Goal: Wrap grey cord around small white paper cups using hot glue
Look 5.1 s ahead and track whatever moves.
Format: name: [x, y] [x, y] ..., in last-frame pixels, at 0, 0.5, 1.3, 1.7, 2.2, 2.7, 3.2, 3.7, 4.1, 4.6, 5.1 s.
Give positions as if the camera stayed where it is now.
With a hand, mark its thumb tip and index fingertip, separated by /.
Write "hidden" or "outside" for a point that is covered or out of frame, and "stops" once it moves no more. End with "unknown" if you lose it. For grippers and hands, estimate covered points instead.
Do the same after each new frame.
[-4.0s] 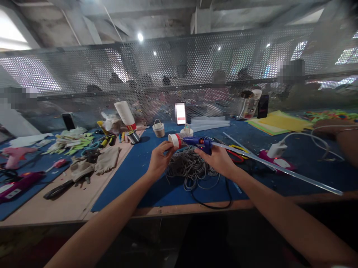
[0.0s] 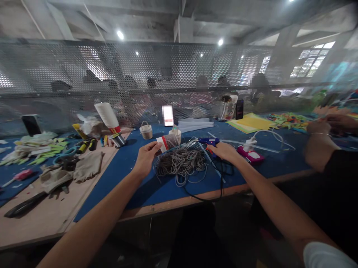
white paper cup with red band: [165, 143] [165, 143] [166, 143] [169, 145] [171, 147] [172, 148] [173, 149] [174, 150] [175, 151] [172, 145] [170, 146]
grey cord: [182, 162] [182, 162] [175, 163] [176, 163] [175, 163] [176, 163] stops
left hand: [163, 143]/[164, 143] [163, 143]/[165, 143] [165, 144]/[168, 143] [168, 146]/[170, 147] [168, 148]/[171, 149] [169, 149]/[171, 152] [170, 150]/[171, 153] [170, 151]/[171, 153] [171, 152]/[172, 155] [166, 147]/[170, 148] [165, 145]/[166, 146]
right hand: [208, 145]/[216, 153] [209, 146]/[217, 150] [177, 144]/[177, 144] [177, 139]/[176, 138] [177, 137]/[176, 138] [177, 138]/[177, 139] [177, 139]/[177, 140] [178, 139]/[178, 140] [178, 140]/[178, 142] [181, 136]/[177, 136] [177, 149]/[176, 137]

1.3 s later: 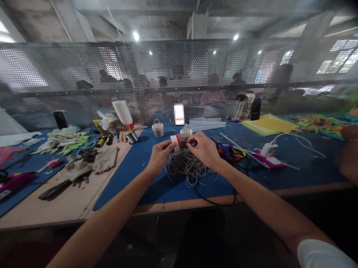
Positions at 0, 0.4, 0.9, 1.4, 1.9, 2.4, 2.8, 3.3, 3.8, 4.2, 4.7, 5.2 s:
white paper cup with red band: [178, 142] [181, 144] [183, 147] [184, 147] [185, 148] [186, 149] [187, 151] [184, 144] [182, 145] [183, 146] [185, 147] [187, 149]
left hand: [178, 143]/[180, 142] [180, 145]/[182, 146] [180, 147]/[183, 148] [181, 148]/[183, 151] [182, 149]/[183, 152] [182, 150]/[183, 153] [183, 151]/[184, 154] [179, 146]/[182, 147] [177, 144]/[178, 145] [181, 147]/[181, 148] [182, 150]/[182, 152] [184, 152]/[183, 155]
right hand: [190, 143]/[190, 144] [189, 138]/[189, 137] [189, 137]/[189, 137] [190, 137]/[190, 138] [189, 138]/[189, 139] [190, 139]/[190, 139] [190, 140]/[190, 141] [194, 136]/[189, 136] [189, 148]/[188, 136] [192, 142]/[192, 141] [194, 139]/[194, 139] [194, 138]/[193, 139]

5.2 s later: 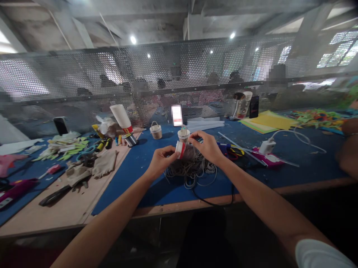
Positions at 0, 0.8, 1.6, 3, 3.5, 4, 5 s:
white paper cup with red band: [184, 150] [177, 146] [176, 143] [176, 143] [174, 141] stops
blue hot glue gun: [223, 149] [223, 149] [219, 146] [199, 139] [197, 141] stops
left hand: [180, 153]/[180, 156] [175, 148]/[176, 148] [173, 147]/[174, 147] stops
right hand: [190, 139]/[190, 140] [189, 144]/[187, 147] [219, 149]/[228, 155] [194, 146]/[198, 152] [193, 149]/[197, 153] stops

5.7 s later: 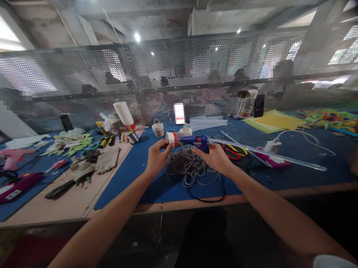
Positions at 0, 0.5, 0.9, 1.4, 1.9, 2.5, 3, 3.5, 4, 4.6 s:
white paper cup with red band: [175, 139] [174, 139] [173, 139] [173, 140] [176, 140] [177, 142] [178, 143] [179, 143] [178, 142] [183, 147]
blue hot glue gun: [198, 142] [197, 142] [197, 143] [198, 141] [203, 137] [222, 141] [223, 144] [220, 145] [224, 147] [224, 147]
left hand: [173, 144]/[175, 144] [172, 143]/[174, 143] [172, 143]/[174, 143] [171, 142]/[173, 143] [172, 143]/[174, 144] [174, 144]/[175, 144] [175, 145]/[176, 145] [176, 145]/[177, 145] [175, 145]/[177, 145] [180, 150]/[181, 152]
right hand: [194, 149]/[198, 150] [193, 150]/[198, 151] [192, 150]/[197, 152] [193, 149]/[197, 151] [200, 144]/[203, 149] [219, 144]/[227, 151] [221, 145]/[230, 150] [219, 138]/[223, 141] [188, 148]/[187, 147] [190, 142]/[188, 141]

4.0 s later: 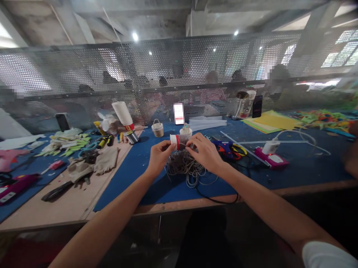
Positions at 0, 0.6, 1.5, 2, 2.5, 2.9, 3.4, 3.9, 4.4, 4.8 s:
white paper cup with red band: [178, 142] [184, 147] [186, 148] [186, 149] [187, 150] [187, 150] [187, 149] [186, 147] [188, 149] [188, 150]
left hand: [176, 145]/[177, 145] [181, 150]/[182, 152] [182, 151]/[183, 153] stops
right hand: [189, 148]/[188, 147] [191, 142]/[189, 141] [192, 140]/[191, 140] [193, 140]/[192, 141] [193, 140]/[193, 141] [194, 139]/[193, 141] [195, 139]/[194, 140] [197, 143]/[194, 142] [196, 140]/[194, 141] [196, 140]/[195, 141]

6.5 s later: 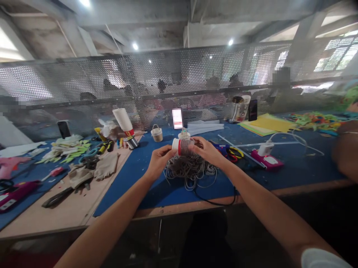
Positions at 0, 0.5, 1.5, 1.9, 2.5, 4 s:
right hand: [190, 146]/[190, 139] [187, 153]/[188, 140] [190, 145]/[190, 145] [190, 146]/[191, 143] [193, 144]/[190, 141] [219, 150]/[228, 151]

